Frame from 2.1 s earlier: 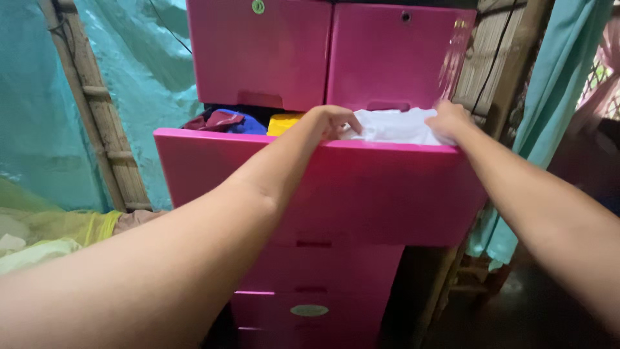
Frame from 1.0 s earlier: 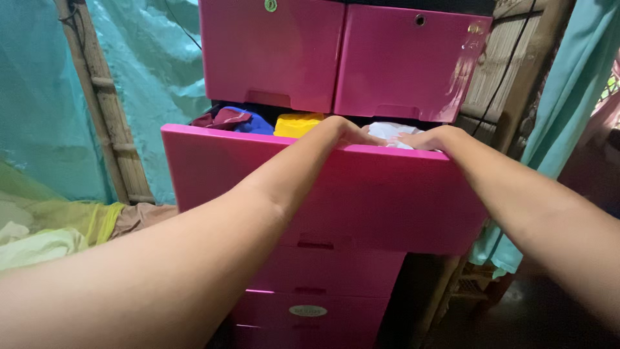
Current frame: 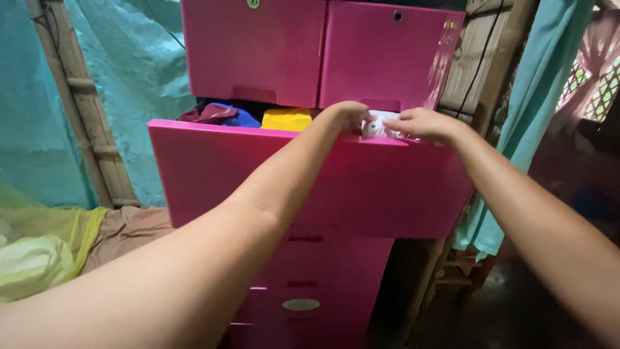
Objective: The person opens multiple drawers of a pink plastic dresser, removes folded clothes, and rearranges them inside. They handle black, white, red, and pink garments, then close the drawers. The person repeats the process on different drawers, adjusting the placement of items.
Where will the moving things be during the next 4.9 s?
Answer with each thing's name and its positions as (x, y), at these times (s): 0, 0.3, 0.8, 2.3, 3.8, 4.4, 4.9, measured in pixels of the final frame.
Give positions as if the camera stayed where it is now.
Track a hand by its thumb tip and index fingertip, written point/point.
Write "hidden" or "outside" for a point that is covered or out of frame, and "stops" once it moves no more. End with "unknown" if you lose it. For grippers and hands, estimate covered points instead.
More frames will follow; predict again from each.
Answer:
folded white garment: (384, 125) (385, 120) (385, 128) (393, 123) (381, 126) (380, 124) (353, 122)
left hand: (376, 119)/(372, 129) (351, 129)/(340, 127) (360, 137)/(359, 137) (366, 133)/(359, 128) (380, 144)/(374, 144) (378, 141)/(373, 142) (354, 112)/(331, 110)
right hand: (385, 126)/(394, 131) (381, 123)/(389, 140) (365, 106)/(363, 114) (376, 128)/(380, 131) (391, 124)/(401, 127) (372, 120)/(371, 118) (359, 128)/(368, 125)

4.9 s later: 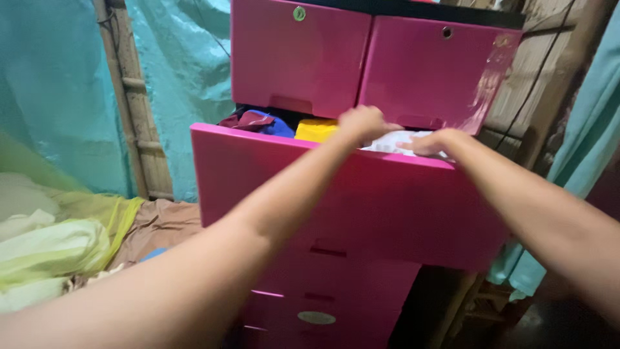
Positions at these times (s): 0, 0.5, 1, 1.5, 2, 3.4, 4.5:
wide pink plastic drawer: (349, 202) (349, 202) (349, 202) (349, 202) (355, 210) (356, 190) (354, 177)
left hand: (397, 132)/(373, 129) (312, 147)/(303, 153) (311, 125)/(304, 123) (322, 128)/(305, 121) (288, 142)/(253, 139) (278, 116)/(263, 85) (285, 109)/(269, 80)
right hand: (399, 148)/(409, 146) (326, 139)/(331, 152) (362, 145)/(358, 147) (409, 138)/(405, 151) (405, 161)/(406, 161) (451, 150)/(458, 130) (441, 140)/(457, 118)

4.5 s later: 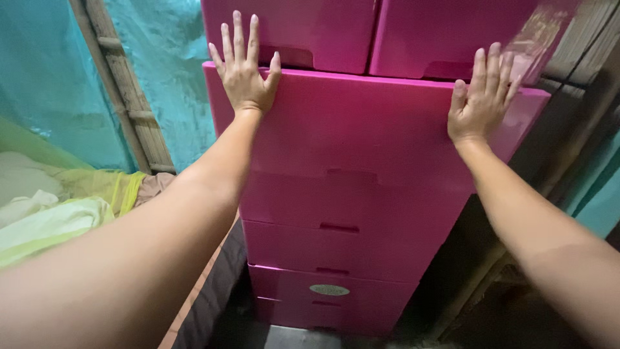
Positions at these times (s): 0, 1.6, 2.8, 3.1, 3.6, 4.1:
wide pink plastic drawer: (358, 131) (361, 117) stops
wide pink plastic drawer: (345, 206) (345, 206) (354, 227) (353, 242) (351, 258) (352, 269)

